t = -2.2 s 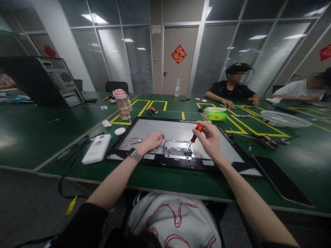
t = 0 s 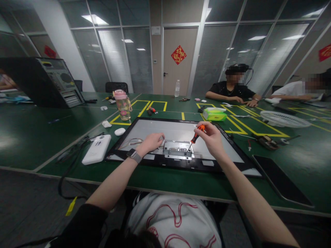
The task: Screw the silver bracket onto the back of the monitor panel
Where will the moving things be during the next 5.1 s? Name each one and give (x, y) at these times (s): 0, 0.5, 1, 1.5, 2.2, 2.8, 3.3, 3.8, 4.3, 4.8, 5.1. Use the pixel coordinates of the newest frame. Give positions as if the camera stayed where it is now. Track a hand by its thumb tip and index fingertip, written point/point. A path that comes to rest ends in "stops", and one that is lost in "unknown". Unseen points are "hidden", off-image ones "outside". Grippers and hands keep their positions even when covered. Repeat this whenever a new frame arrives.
orange and black screwdriver: (195, 138) (193, 138) (194, 139) (194, 139) (193, 138) (193, 138) (191, 138) (191, 137) (193, 137) (185, 135) (190, 136)
right hand: (195, 129)/(197, 127) (198, 128)/(195, 127) (199, 129)/(196, 129) (199, 128)/(196, 127) (197, 127)/(194, 123) (197, 128)/(195, 123) (196, 128)/(191, 122) (198, 127)/(193, 120) (198, 127)/(194, 122) (182, 124)/(180, 121) (189, 124)/(187, 122)

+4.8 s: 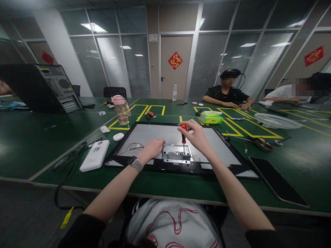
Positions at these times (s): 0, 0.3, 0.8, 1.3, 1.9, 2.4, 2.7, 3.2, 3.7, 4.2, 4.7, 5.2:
right hand: (180, 128)/(178, 126) (187, 129)/(185, 127) (187, 130)/(187, 129) (188, 130)/(186, 128) (191, 127)/(187, 125) (191, 127)/(187, 126) (190, 128)/(186, 126) (191, 128)/(187, 126) (191, 127)/(186, 127) (189, 129)/(186, 128) (189, 129)/(185, 127) (186, 131)/(183, 127)

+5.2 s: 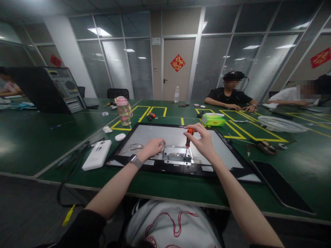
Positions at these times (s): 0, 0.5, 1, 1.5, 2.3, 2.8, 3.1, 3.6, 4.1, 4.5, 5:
orange and black screwdriver: (188, 143) (189, 140) (186, 141) (188, 141) (188, 141) (186, 138) (179, 141) (176, 142) stops
right hand: (186, 132)/(184, 128) (191, 128)/(185, 126) (187, 131)/(183, 128) (189, 129)/(185, 128) (189, 129)/(184, 125) (188, 131)/(190, 122) (181, 135)/(183, 127) (177, 139)/(177, 129) (175, 136)/(174, 127) (180, 134)/(177, 129) (180, 134)/(177, 128)

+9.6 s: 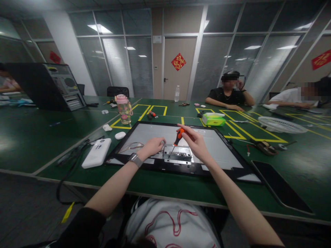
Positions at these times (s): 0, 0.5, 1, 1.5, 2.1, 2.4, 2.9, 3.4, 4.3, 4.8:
right hand: (182, 134)/(177, 126) (181, 134)/(177, 126) (181, 134)/(176, 126) (181, 134)/(177, 127) (182, 134)/(177, 126) (181, 135)/(179, 132) (183, 133)/(179, 129) (183, 133)/(178, 126) (185, 131)/(179, 126) (183, 134)/(179, 128)

